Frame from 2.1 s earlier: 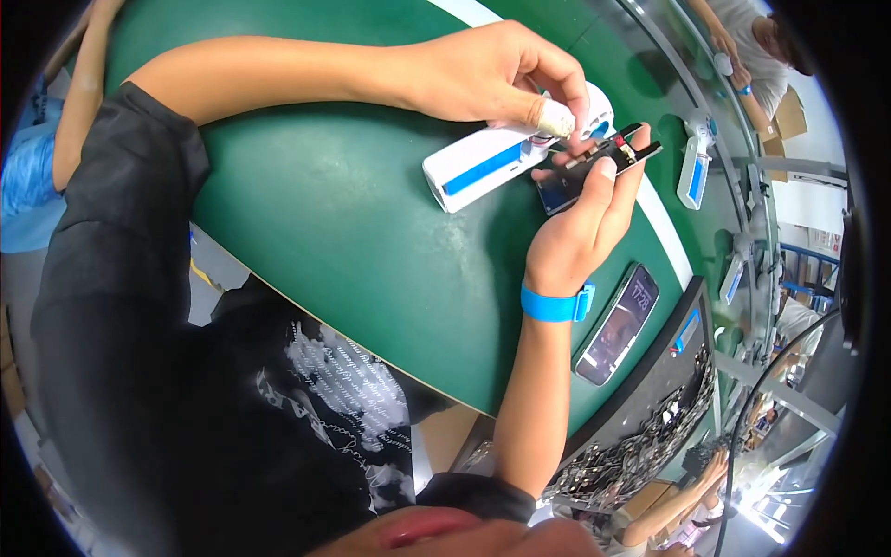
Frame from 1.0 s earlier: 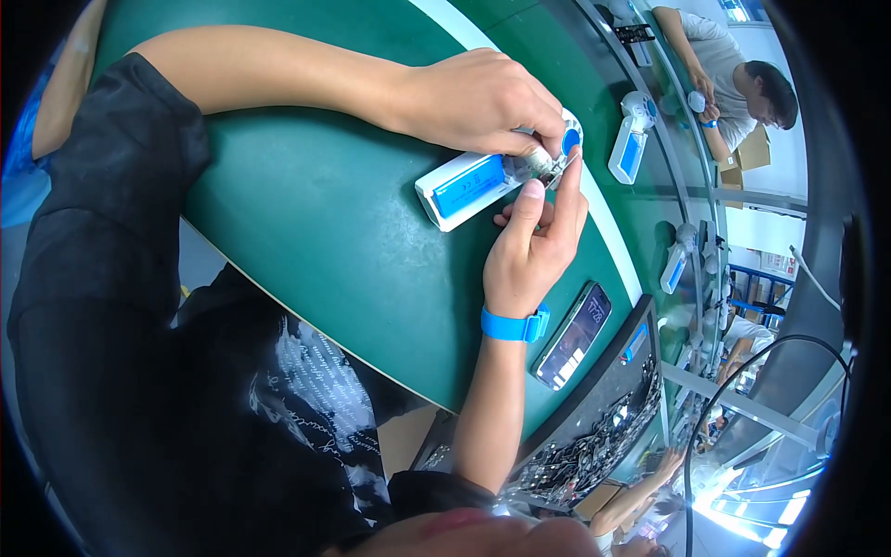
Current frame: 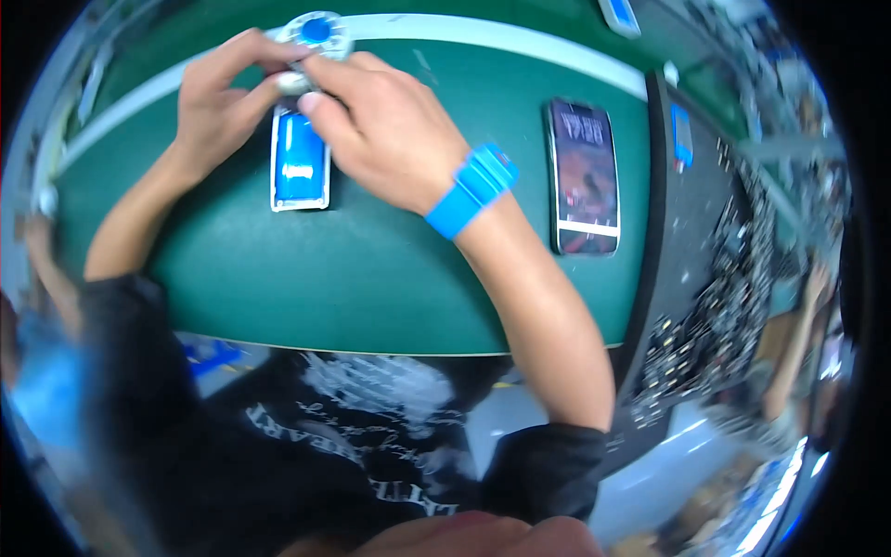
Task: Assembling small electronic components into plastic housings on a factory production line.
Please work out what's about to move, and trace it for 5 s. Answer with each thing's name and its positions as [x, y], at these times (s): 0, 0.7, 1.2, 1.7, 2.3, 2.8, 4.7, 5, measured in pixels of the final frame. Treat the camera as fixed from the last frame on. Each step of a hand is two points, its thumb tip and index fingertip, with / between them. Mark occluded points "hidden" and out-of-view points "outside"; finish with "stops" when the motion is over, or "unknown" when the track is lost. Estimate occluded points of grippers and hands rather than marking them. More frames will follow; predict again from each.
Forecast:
white handheld fan housing with blue battery: [305, 114] outside outside outside outside hidden hidden hidden
white handheld fan housing with blue battery: outside outside outside [269, 114] [285, 99] [276, 126] outside outside
black circuit board: hidden hidden hidden hidden [412, 53] [369, 68] hidden hidden
left hand: [293, 95]/[306, 56] outside outside [375, 75]/[387, 62] [351, 45]/[371, 35] [323, 61]/[336, 54] outside outside
right hand: [313, 100]/[315, 77] [345, 57]/[365, 1] [525, 82]/[486, 44] [743, 181]/[742, 160] [397, 36]/[407, 5] [357, 70]/[362, 13] [445, 16]/outside [420, 37]/[435, 11]

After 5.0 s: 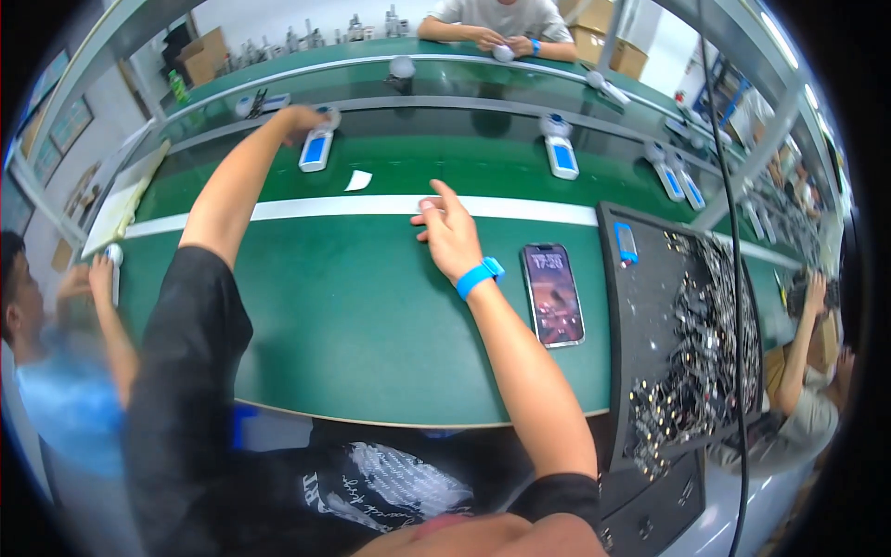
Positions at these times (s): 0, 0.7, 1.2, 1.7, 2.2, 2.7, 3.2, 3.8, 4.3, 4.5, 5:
white handheld fan housing with blue battery: [319, 142] [393, 240] [415, 255] [399, 273] [392, 266] [391, 272] [386, 270] [378, 277] [349, 267] [379, 234] [322, 72]
black circuit board: hidden hidden hidden hidden [581, 260] [437, 306] [408, 244] [404, 254] [386, 260] [407, 232] hidden
left hand: [337, 121]/[313, 119] [399, 221]/[408, 200] [402, 225]/[416, 217] [396, 246]/[405, 243] [399, 241]/[402, 238] [394, 243]/[400, 238] [387, 237]/[387, 232] [373, 235]/[375, 230] [387, 227]/[385, 220] [404, 204]/[393, 195] [337, 57]/[329, 58]
right hand: [423, 204]/[431, 183] [696, 293]/[688, 268] [709, 303]/[704, 292] [685, 302]/[684, 285] [568, 263]/[569, 243] [475, 314]/[432, 285] [405, 258]/[411, 215] [404, 263]/[401, 217] [391, 254]/[383, 224] [412, 235]/[414, 208] [383, 231]/[399, 196]

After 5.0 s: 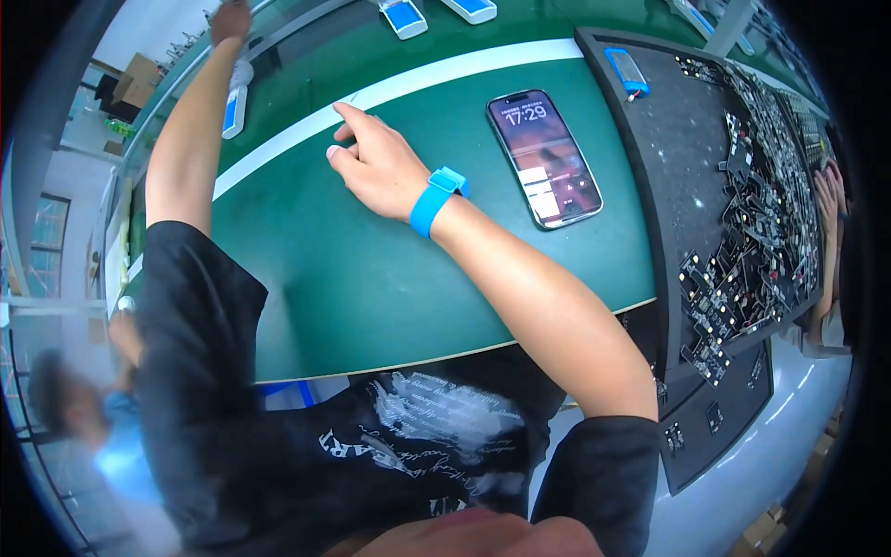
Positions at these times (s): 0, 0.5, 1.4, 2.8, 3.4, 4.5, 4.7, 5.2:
white handheld fan housing with blue battery: [402, 17] [439, 21] [279, 224] [259, 237] [228, 242] [231, 18] [231, 18] hidden
white handheld fan housing with blue battery: [471, 8] [471, 8] [471, 8] [471, 8] hidden [271, 77] [312, 93] [390, 125]
black circuit board: hidden hidden hidden [351, 143] [350, 173] hidden hidden hidden
left hand: outside/[236, 4] [428, 1]/[422, 6] [363, 154]/[373, 136] [326, 159]/[315, 155] [304, 168]/[295, 162] [293, 76]/[268, 58] [309, 82]/[313, 80] [327, 122]/[336, 114]
right hand: [335, 149]/[344, 102] [361, 166]/[345, 143] [747, 142]/[759, 136] [363, 168]/[329, 114] [363, 185]/[326, 136] [356, 145]/[343, 122] [555, 103]/[512, 79] [743, 189]/[728, 157]

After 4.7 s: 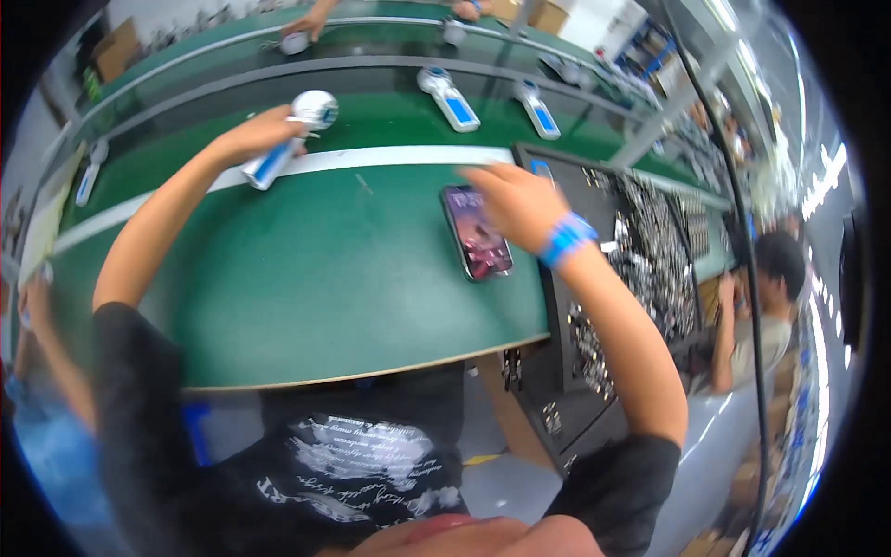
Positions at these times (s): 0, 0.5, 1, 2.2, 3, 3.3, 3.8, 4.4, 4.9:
white handheld fan housing with blue battery: [290, 139] [318, 192] [316, 197] [276, 204] [286, 220] [287, 216] [284, 219] [287, 220] [296, 231]
black circuit board: hidden hidden hidden [319, 173] [295, 183] [295, 175] [296, 176] [299, 180] [301, 198]
left hand: [305, 128]/[302, 128] [311, 168]/[317, 164] [307, 179]/[319, 169] [275, 174]/[281, 166] [267, 187]/[267, 182] [267, 182]/[265, 179] [265, 188]/[263, 186] [273, 187]/[272, 185] [278, 203]/[278, 199]
right hand: [492, 195]/[467, 173] [626, 268]/[615, 245] [645, 241]/[644, 226] [308, 194]/[317, 174] [300, 200]/[285, 154] [296, 199]/[286, 151] [298, 205]/[290, 154] [302, 208]/[291, 157] [308, 217]/[289, 167]

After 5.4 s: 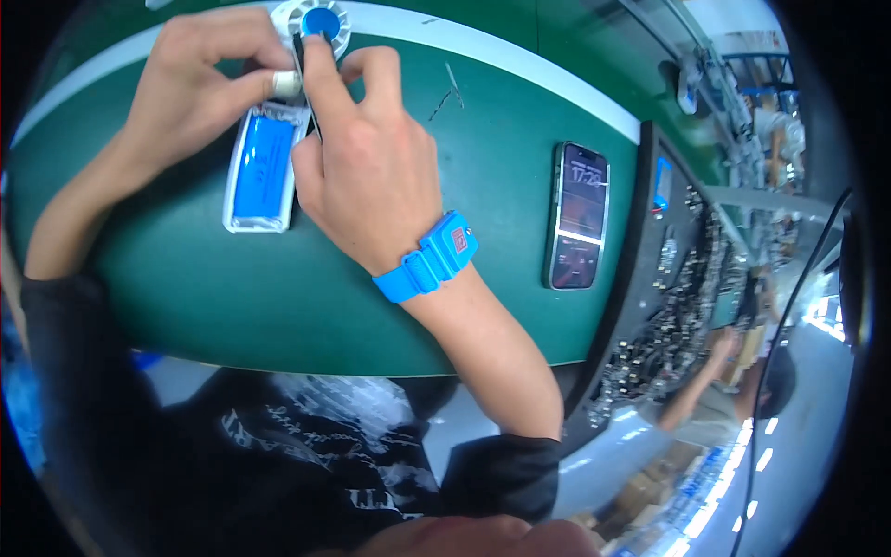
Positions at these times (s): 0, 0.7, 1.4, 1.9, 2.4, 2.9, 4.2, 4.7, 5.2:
white handheld fan housing with blue battery: [281, 123] [317, 70] outside hidden hidden hidden hidden hidden hidden
white handheld fan housing with blue battery: outside outside outside outside [371, 132] [366, 106] [300, 137] [305, 144] [326, 136]
black circuit board: [305, 84] [375, 26] hidden hidden hidden hidden hidden hidden hidden
black circuit board: hidden hidden hidden [645, 333] [431, 136] [425, 86] [414, 47] [400, 56] [412, 55]
left hand: [292, 82]/[293, 68] [374, 12]/outside outside outside [362, 90]/[391, 60] [378, 37]/[390, 29] [366, 66]/[372, 49] [348, 60]/[348, 63] [359, 59]/[359, 58]
right hand: [338, 131]/[331, 37] [364, 53]/[359, 8] [608, 394]/[617, 366] [632, 341]/[650, 317] [409, 164]/[444, 100] [452, 31]/[461, 1] [403, 74]/[422, 16] [394, 80]/[409, 22] [405, 77]/[420, 20]

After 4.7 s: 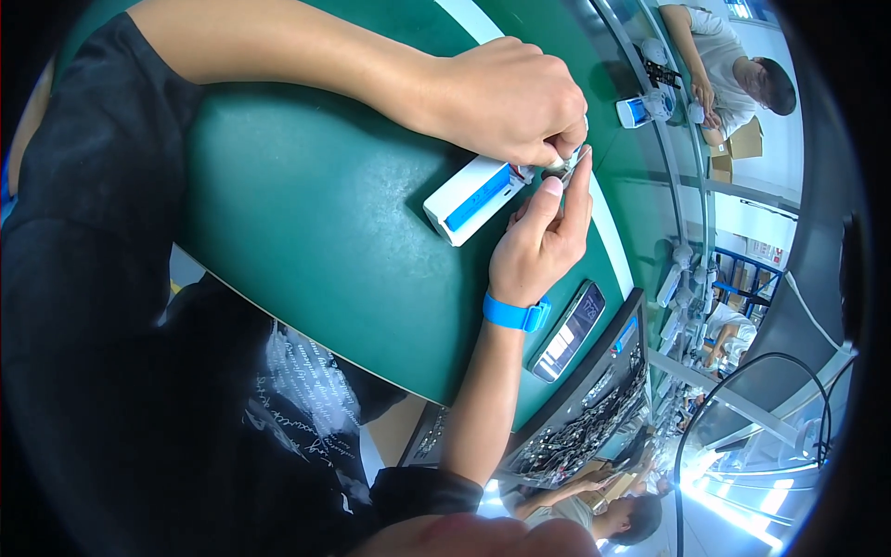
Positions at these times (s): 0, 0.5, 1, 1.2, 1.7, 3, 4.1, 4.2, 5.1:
white handheld fan housing with blue battery: [497, 187] [505, 190] [505, 174] [494, 161] outside hidden hidden hidden hidden
white handheld fan housing with blue battery: [643, 110] [643, 110] [643, 110] [643, 110] [643, 110] [536, 139] [514, 139] [507, 141] [519, 147]
black circuit board: [568, 170] [576, 176] [542, 157] [516, 153] hidden hidden hidden hidden hidden
black circuit board: hidden hidden hidden hidden hidden [537, 130] [542, 157] [543, 157] [535, 157]
left hand: [545, 146]/[539, 145] [550, 153]/[549, 149] [546, 129]/[562, 112] [530, 128]/[541, 113] outside [545, 94]/[544, 96] [550, 135]/[547, 122] [545, 135]/[546, 123] [530, 127]/[547, 125]
right hand: [556, 183]/[588, 152] [563, 188]/[596, 159] [536, 178]/[550, 134] [545, 243]/[573, 193] [588, 374]/[612, 367] [502, 143]/[564, 116] [525, 151]/[597, 126] [529, 150]/[597, 125] [519, 177]/[566, 119]

